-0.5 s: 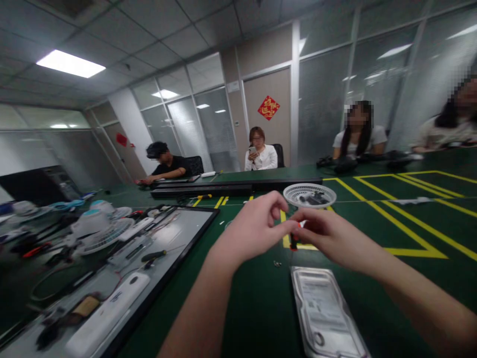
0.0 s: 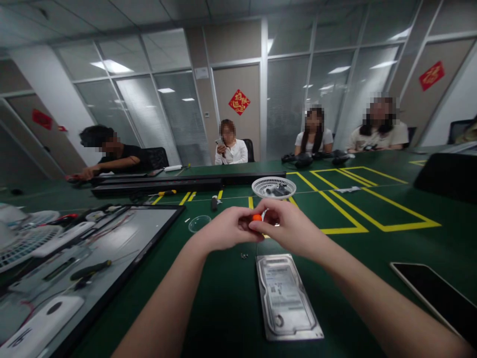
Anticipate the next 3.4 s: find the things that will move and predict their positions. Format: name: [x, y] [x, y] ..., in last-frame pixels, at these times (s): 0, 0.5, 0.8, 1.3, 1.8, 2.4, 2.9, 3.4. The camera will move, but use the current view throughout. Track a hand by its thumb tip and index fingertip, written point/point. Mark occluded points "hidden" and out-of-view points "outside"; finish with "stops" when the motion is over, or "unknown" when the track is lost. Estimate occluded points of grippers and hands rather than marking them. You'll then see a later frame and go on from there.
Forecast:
left hand: [265, 243]/[267, 229] [261, 237]/[263, 226] [263, 237]/[260, 222] [261, 235]/[258, 224] [260, 237]/[260, 225] [258, 233]/[261, 223] stops

